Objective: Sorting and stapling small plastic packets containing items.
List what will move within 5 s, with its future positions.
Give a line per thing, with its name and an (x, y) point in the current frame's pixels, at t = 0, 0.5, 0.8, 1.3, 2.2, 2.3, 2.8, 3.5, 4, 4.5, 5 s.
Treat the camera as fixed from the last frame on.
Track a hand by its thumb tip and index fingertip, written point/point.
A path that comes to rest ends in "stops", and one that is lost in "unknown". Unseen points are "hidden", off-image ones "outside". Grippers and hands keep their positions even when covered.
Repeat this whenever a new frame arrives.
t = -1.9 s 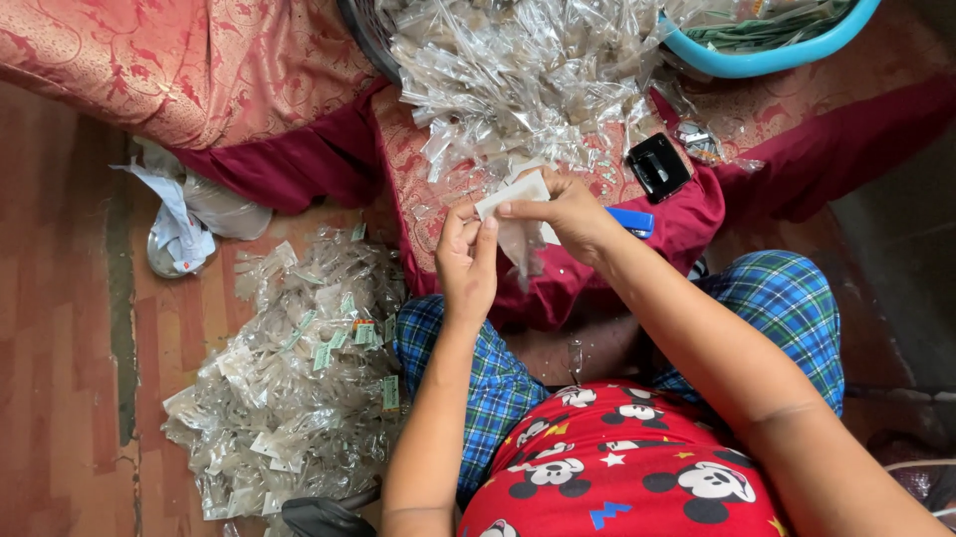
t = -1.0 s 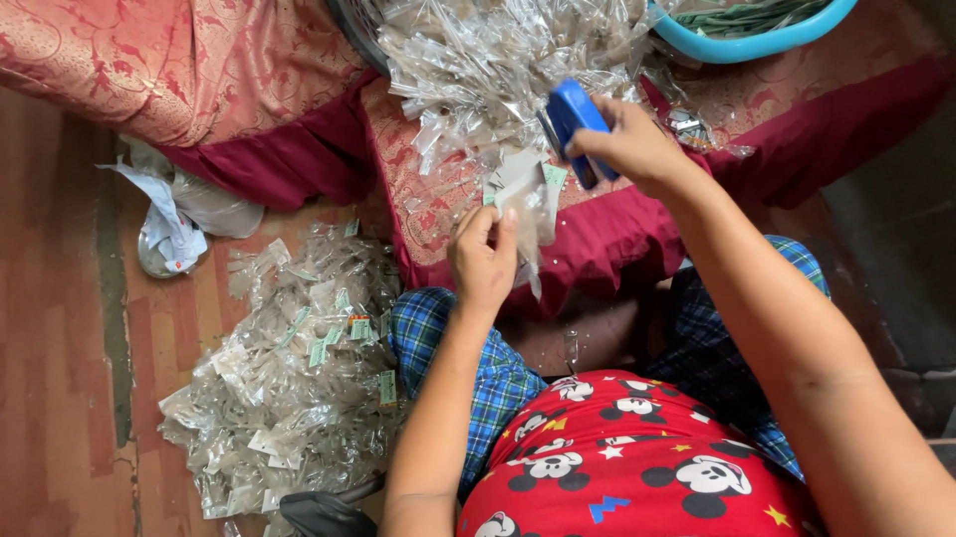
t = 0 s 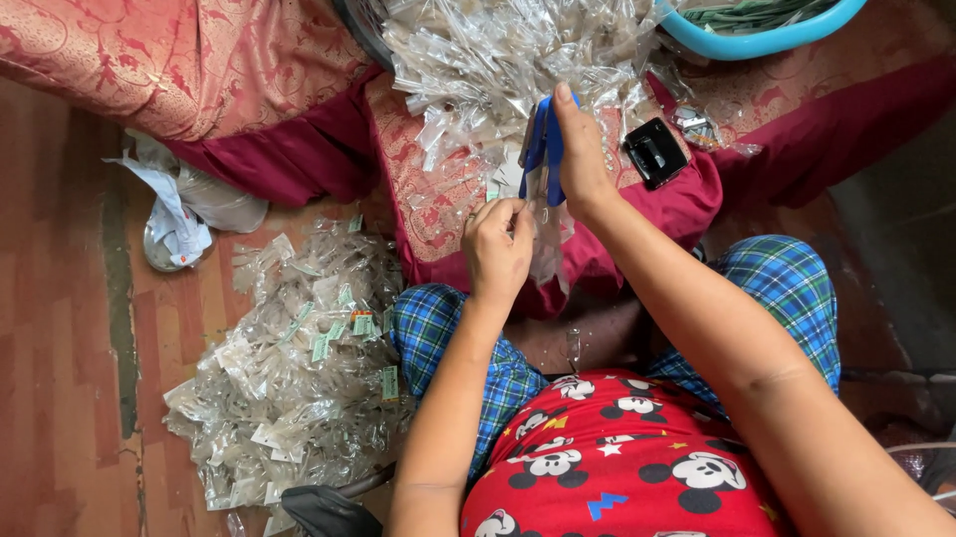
blue stapler: (544, 149) (561, 119) (572, 181) (607, 200) stops
black hole punch: (654, 152) (654, 152) (654, 152) (628, 149) (521, 207) (519, 206) (641, 149) (655, 153) stops
bundle of clear packets with white header card: (542, 227) (508, 221) (456, 197) (476, 204) (491, 221) (491, 220) (233, 239) hidden hidden hidden hidden
bunch of small clear plastic packets: hidden hidden hidden hidden hidden hidden hidden hidden (465, 124) (497, 172) (485, 181)
left hand: (527, 207)/(526, 218) (488, 196)/(489, 186) (429, 191)/(434, 191) (457, 193)/(461, 195) (469, 200)/(477, 205) (465, 199)/(474, 204) (134, 260)/(141, 271) (236, 298)/(213, 293) (464, 188)/(466, 176) (476, 163)/(475, 153) (496, 167)/(490, 163)
right hand: (560, 87)/(543, 142) (587, 39)/(551, 103) (546, 185)/(578, 178) (618, 177)/(637, 155) (529, 200)/(524, 185) (525, 201)/(519, 183) (638, 140)/(673, 108) (469, 198)/(468, 194) (482, 152)/(491, 143) (521, 195)/(526, 186) (506, 232)/(514, 223)

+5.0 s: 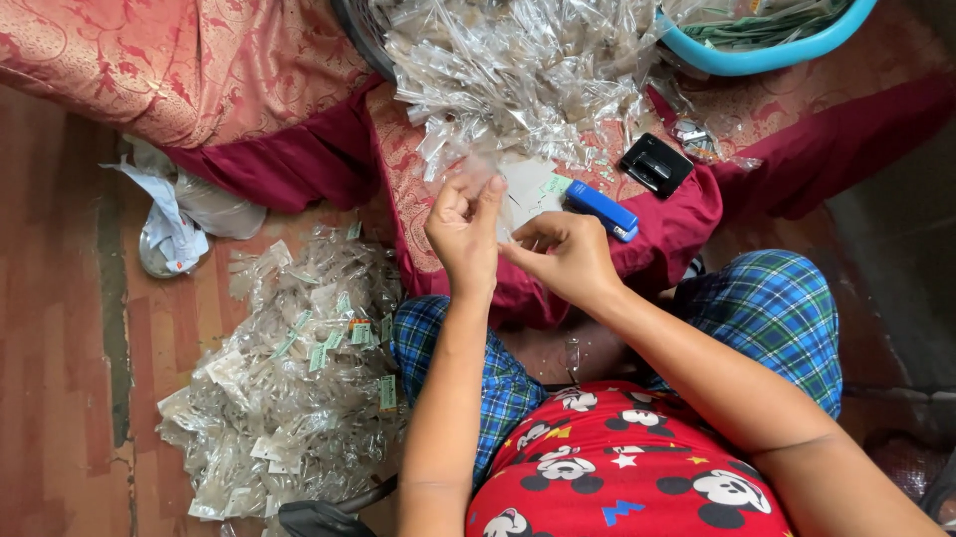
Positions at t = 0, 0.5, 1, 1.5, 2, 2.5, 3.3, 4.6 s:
bunch of small clear plastic packets: (485, 194) (507, 223) (505, 230) (494, 248) (496, 227) (497, 233) (498, 250) (546, 218)
left hand: (497, 180)/(490, 176) (524, 207)/(489, 173) (507, 203)/(513, 204) (493, 211)/(497, 210) (496, 200)/(500, 201) (494, 200)/(500, 203) (493, 213)/(498, 215) (575, 260)/(576, 265)
right hand: (506, 244)/(514, 236) (500, 186)/(500, 185) (497, 187)/(496, 189) (557, 79)/(561, 51) (499, 46)/outside outside (602, 55)/(610, 52) (531, 169)/(536, 155)

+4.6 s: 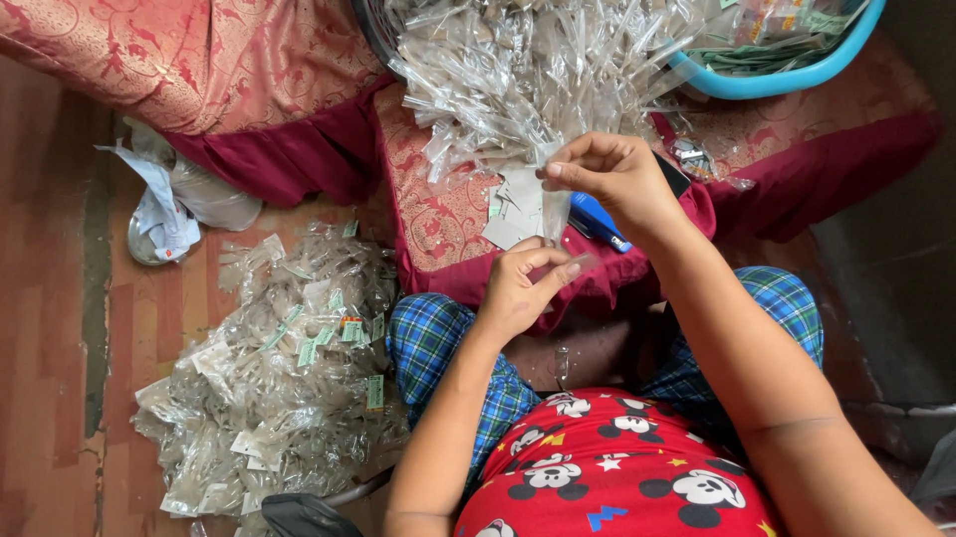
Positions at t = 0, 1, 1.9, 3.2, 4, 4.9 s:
bunch of small clear plastic packets: (554, 221) (526, 221) (517, 234) (520, 229) (528, 225) (654, 182)
left hand: (579, 263)/(580, 268) (502, 212)/(506, 213) (514, 222)/(517, 229) (514, 212)/(520, 216) (515, 204)/(524, 207) (559, 232)/(530, 208)
right hand: (543, 173)/(548, 160) (523, 202)/(528, 178) (513, 203)/(515, 204) (527, 160)/(524, 156) (518, 190)/(518, 183) (671, 122)/(667, 116)

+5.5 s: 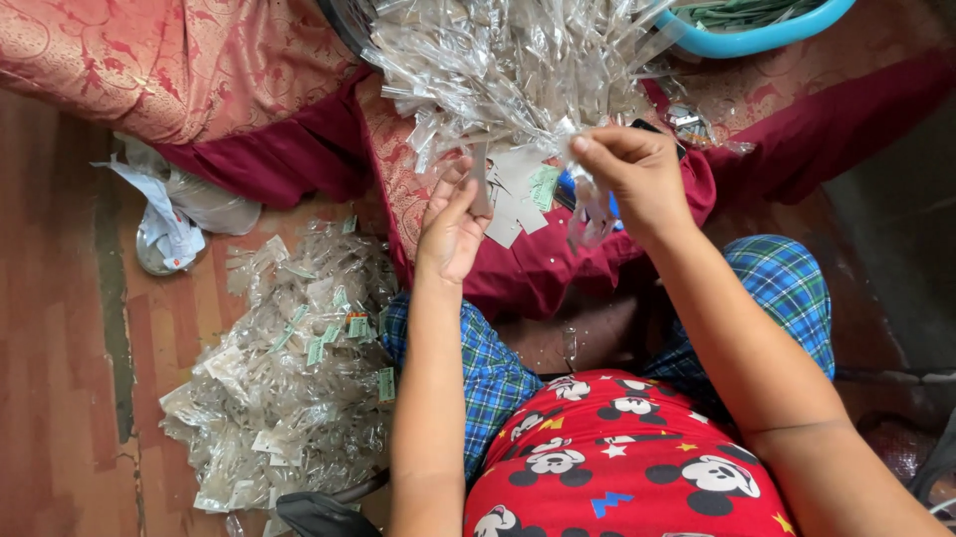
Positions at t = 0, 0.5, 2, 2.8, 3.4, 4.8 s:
blue stapler: (586, 198) (586, 198) (554, 157) (509, 173) (559, 202) (581, 201)
bunch of small clear plastic packets: (586, 186) (544, 224) (527, 237) (538, 234) (466, 218) (439, 220)
white header card: (481, 176) (491, 194) (502, 221) (516, 214) (420, 198) hidden
left hand: (473, 182)/(468, 162) (491, 182)/(500, 165) (524, 221)/(513, 248) (533, 217)/(517, 248) (423, 209)/(416, 206) (541, 143)/(541, 129)
right hand: (570, 141)/(573, 139) (512, 194)/(530, 138) (560, 153)/(547, 135) (557, 106)/(526, 158) (551, 230)/(580, 202) (580, 120)/(582, 123)

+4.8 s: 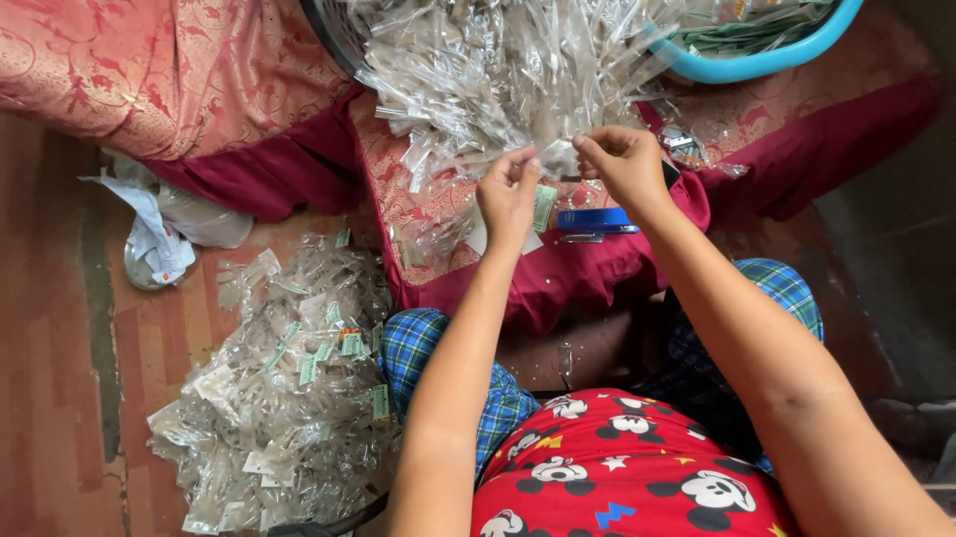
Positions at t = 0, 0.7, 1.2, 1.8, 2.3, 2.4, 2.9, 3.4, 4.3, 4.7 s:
bunch of small clear plastic packets: (554, 155) (483, 207) (482, 213) (498, 224) (498, 219) (489, 230) (490, 277) (544, 165) (525, 242) (515, 222)
left hand: (534, 162)/(534, 148) (468, 160)/(471, 159) (465, 172)/(382, 123) (509, 199)/(417, 136) (495, 203)/(498, 205) (488, 207)/(494, 211) (485, 229)/(489, 233) (557, 170)/(555, 167) (504, 193)/(514, 193) (492, 186)/(511, 190)
right hand: (573, 140)/(575, 143) (509, 253)/(509, 260) (524, 264)/(521, 271) (484, 196)/(485, 191) (486, 176)/(493, 171) (511, 125)/(521, 129) (530, 144)/(531, 142) (528, 136)/(531, 135) (503, 189)/(504, 174) (503, 177)/(505, 174)

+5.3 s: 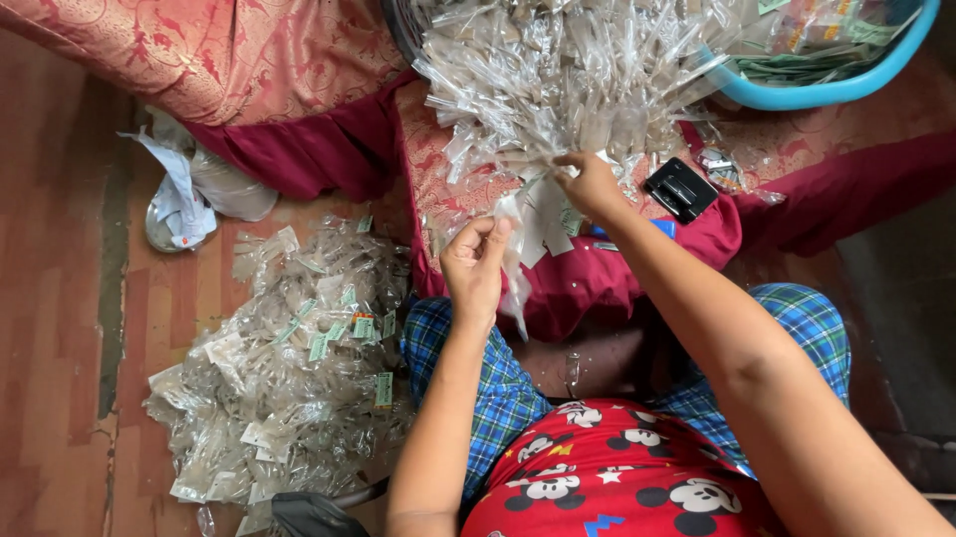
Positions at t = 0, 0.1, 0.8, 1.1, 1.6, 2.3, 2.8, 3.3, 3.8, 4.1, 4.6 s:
bunch of small clear plastic packets: (514, 272) (518, 278) (590, 204) (594, 205) (573, 199) (589, 203) (564, 205) (571, 230) (588, 224) (612, 224) (664, 223)
left hand: (505, 217)/(513, 228) (507, 219)/(514, 229) (593, 170)/(596, 169) (597, 193)/(600, 192) (569, 182)/(578, 186) (601, 191)/(600, 197) (521, 186)/(528, 189) (570, 190)/(575, 198) (577, 192)/(584, 199) (538, 184)/(549, 169) (635, 284)/(647, 266)
right hand: (555, 173)/(553, 161) (566, 155)/(559, 145) (615, 182)/(599, 182) (599, 151)/(594, 149) (575, 180)/(587, 145) (584, 163)/(588, 152) (621, 146)/(623, 149) (562, 194)/(572, 159) (576, 182)/(578, 172) (598, 191)/(594, 196) (702, 99)/(687, 104)

